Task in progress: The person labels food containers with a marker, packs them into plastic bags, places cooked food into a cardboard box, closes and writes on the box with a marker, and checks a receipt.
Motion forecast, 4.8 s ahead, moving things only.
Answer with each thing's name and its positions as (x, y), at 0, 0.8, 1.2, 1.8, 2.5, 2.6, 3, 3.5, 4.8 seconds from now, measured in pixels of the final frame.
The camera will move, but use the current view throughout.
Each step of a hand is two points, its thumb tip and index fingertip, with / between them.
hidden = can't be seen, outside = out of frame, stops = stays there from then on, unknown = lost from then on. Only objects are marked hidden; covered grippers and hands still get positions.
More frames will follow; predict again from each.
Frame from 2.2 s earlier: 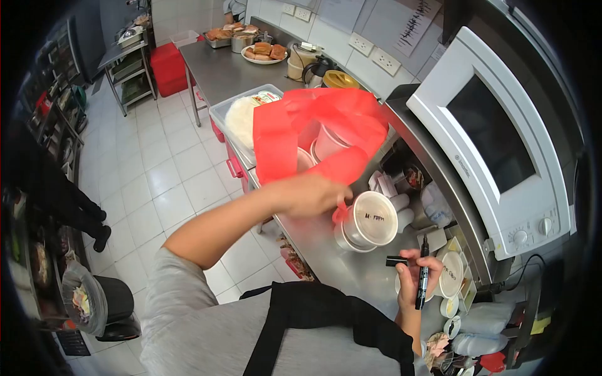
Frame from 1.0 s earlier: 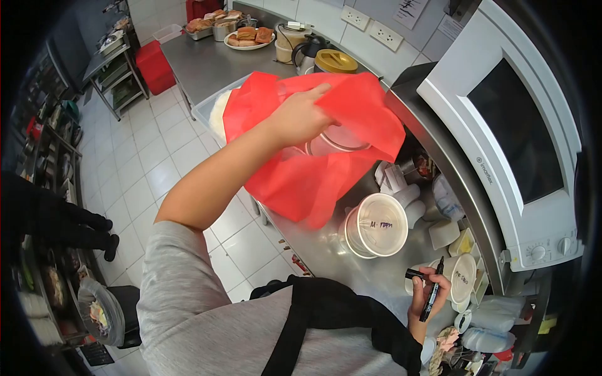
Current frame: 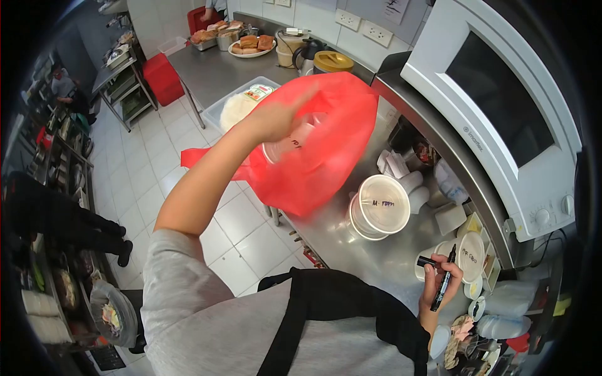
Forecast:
red carrier bag: (315, 146) (307, 138) (313, 133) (346, 183) stops
black marker: (443, 282) (441, 318) (443, 330) (437, 314) (438, 312) (429, 307) (424, 311) (423, 309) (455, 325)
black marker cap: (426, 262) (430, 300) (433, 311) (427, 306) (435, 307) stops
white lidded tub labelled squid: hidden hidden (323, 80) (426, 270) (411, 294) (409, 296) (411, 297) stops
left hand: (299, 117)/(310, 99) (312, 111)/(308, 111) (332, 64)/(314, 62) (436, 224)/(426, 225) (407, 279)/(409, 269) (401, 285)/(407, 275) (398, 286)/(406, 276) (398, 286)/(405, 276) (402, 316)/(409, 309)
right hand: (427, 268)/(444, 265) (432, 304)/(445, 304) (435, 316)/(448, 315) (436, 307)/(441, 304) (434, 310)/(438, 307) (425, 305)/(428, 303) (414, 307)/(417, 309) (413, 305)/(415, 307) (452, 321)/(457, 317)

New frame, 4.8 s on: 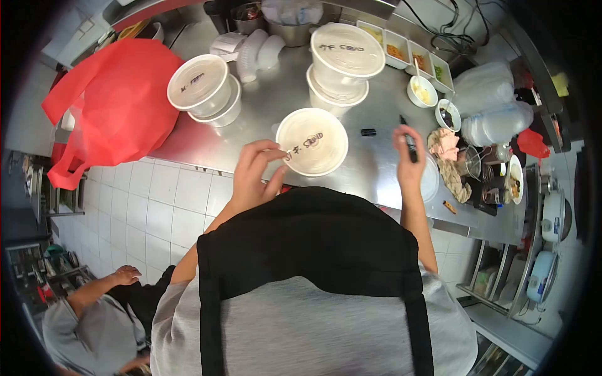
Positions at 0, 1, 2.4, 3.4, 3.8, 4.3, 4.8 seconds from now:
red carrier bag: (118, 103) (118, 103) (118, 103) (113, 147) (117, 105) (127, 104) (124, 102)
black marker: (409, 141) (422, 166) (376, 119) stops
black marker cap: (368, 133) (360, 150) (368, 114) hidden hidden hidden hidden
white lidded tub labelled squid: (311, 142) (311, 142) (311, 142) (55, 110) (110, 71) (141, 65) (139, 70)
left hand: (286, 166)/(285, 153) (362, 160)/(368, 145) (79, 145)/(69, 140) (93, 80)/(96, 54) (90, 71)/(101, 43) (84, 70)/(86, 64) (84, 110)/(84, 98)
right hand: (400, 137)/(403, 130) (439, 163)/(414, 160) (366, 143)/(371, 147) (59, 80)/(63, 78) (111, 46)/(114, 39) (146, 50)/(158, 52) (118, 101)/(128, 96)

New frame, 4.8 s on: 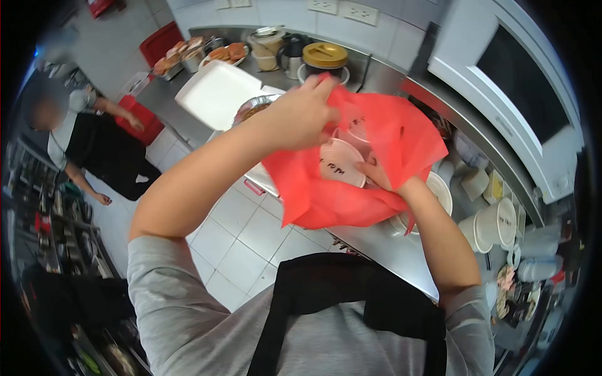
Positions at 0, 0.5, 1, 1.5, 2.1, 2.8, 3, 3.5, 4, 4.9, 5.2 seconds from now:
red carrier bag: (353, 164) (351, 162) (353, 172) (351, 165) (348, 147) (360, 169) (358, 173) (349, 166) (350, 168) (343, 169) (335, 169)
white lidded tub labelled squid: (499, 224) (499, 224) (499, 224) (499, 224) (499, 224) (512, 236) (505, 234) (377, 208) (342, 207) stops
white lidded tub labelled squid: (475, 234) (475, 234) (475, 234) (475, 234) (475, 234) (475, 234) (475, 234) (475, 234) (475, 234) (475, 234) (478, 260)
left hand: (323, 143)/(329, 126) (307, 110)/(326, 88) (335, 132)/(355, 128) (343, 81)/(372, 66) (336, 73)/(366, 55) (315, 248)/(343, 241) (322, 239)/(345, 227) (302, 245)/(315, 225) (286, 253)/(298, 243) (253, 226)/(273, 205) (248, 205)/(253, 196)
right hand: (358, 165)/(373, 169) (360, 162)/(368, 155) (348, 187)/(342, 184) (391, 150)/(384, 158) (414, 140)/(410, 138) (526, 249)/(522, 251) (534, 238)/(530, 240) (394, 166)/(409, 171) (392, 149)/(408, 123) (487, 246)/(483, 248) (494, 270)/(501, 263)

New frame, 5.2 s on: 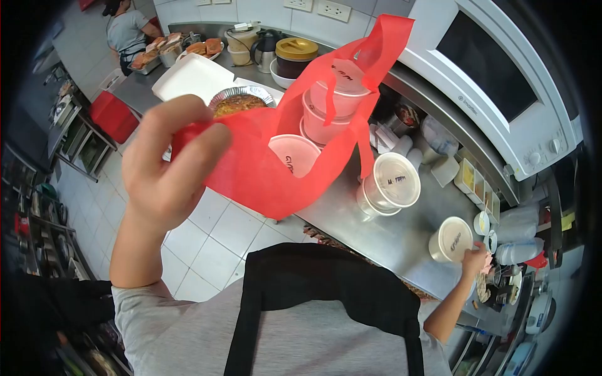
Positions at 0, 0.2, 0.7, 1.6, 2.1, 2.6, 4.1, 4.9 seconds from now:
red carrier bag: (296, 136) (288, 132) (276, 143) (302, 136) (322, 129) hidden (353, 124) (353, 124)
white lidded tub labelled squid: (451, 241) (471, 232) (342, 73) (318, 111) hidden hidden hidden hidden
cardboard takeaway box: (205, 85) (205, 85) (205, 85) (205, 85) (205, 85) (205, 85) (189, 120) (290, 243)
foil plate with omelette: (241, 104) (241, 104) (241, 104) (241, 104) (241, 104) (241, 104) (212, 142) (320, 273)
left hand: (210, 143)/(213, 126) (234, 57)/(240, 29) (239, 60)/(247, 31) (292, 52)/(307, 24) (314, 1)/outside unknown
right hand: (470, 250)/(476, 243) (499, 238)/(504, 225) (394, 61)/(386, 51) (331, 93)/(325, 66) (345, 7)/(333, 3) unknown

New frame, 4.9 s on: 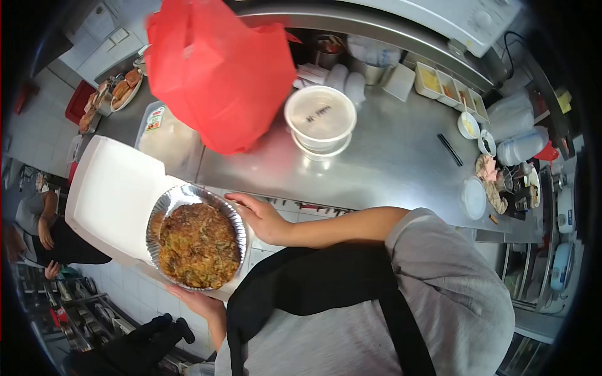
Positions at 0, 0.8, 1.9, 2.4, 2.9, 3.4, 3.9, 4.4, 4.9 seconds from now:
cardboard takeaway box: (150, 216) (373, 167) (370, 130) (370, 130) (370, 130) (370, 130) (365, 128) stops
foil plate with omelette: (197, 240) (375, 227) (379, 178) (388, 179) (384, 175) (384, 175) (384, 175) (373, 176) (374, 178)
left hand: (162, 281)/(159, 271) (319, 204)/(315, 188) (334, 186)/(329, 166) (340, 189)/(335, 166) (349, 205)/(335, 184) (328, 175)/(322, 165) (318, 126)/(310, 117) (327, 186)/(319, 175) (325, 187)/(319, 175)
right hand: (227, 206)/(219, 194) (428, 236)/(424, 220) (422, 196)/(424, 169) (428, 193)/(429, 170) (442, 177)/(445, 159) (423, 175)/(423, 169) (400, 113)/(400, 108) (407, 146)/(403, 139) (410, 150)/(404, 139)

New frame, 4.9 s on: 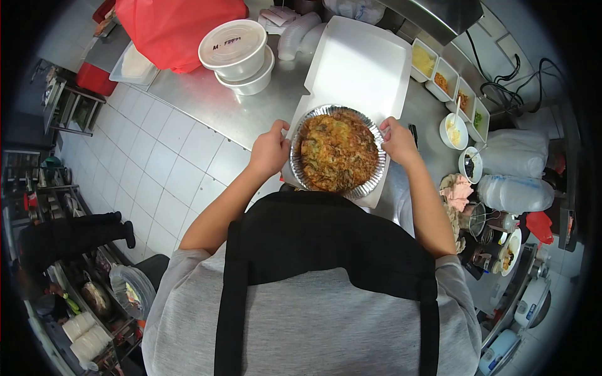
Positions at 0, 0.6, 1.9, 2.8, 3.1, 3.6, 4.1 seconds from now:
cardboard takeaway box: (352, 103) (353, 104) (344, 154) (347, 155) (346, 158) (337, 164) (336, 169)
left hand: (287, 142)/(286, 130) (320, 70)/(316, 63) (297, 194)/(300, 154) (310, 194)/(314, 174) (307, 196)/(316, 179) (297, 199)/(308, 187) (293, 192)/(291, 170)
right hand: (385, 141)/(384, 129) (400, 103)/(400, 99) (367, 207)/(388, 179) (374, 206)/(383, 198) (370, 209)/(377, 203) (357, 220)/(370, 212) (352, 227)/(361, 212)

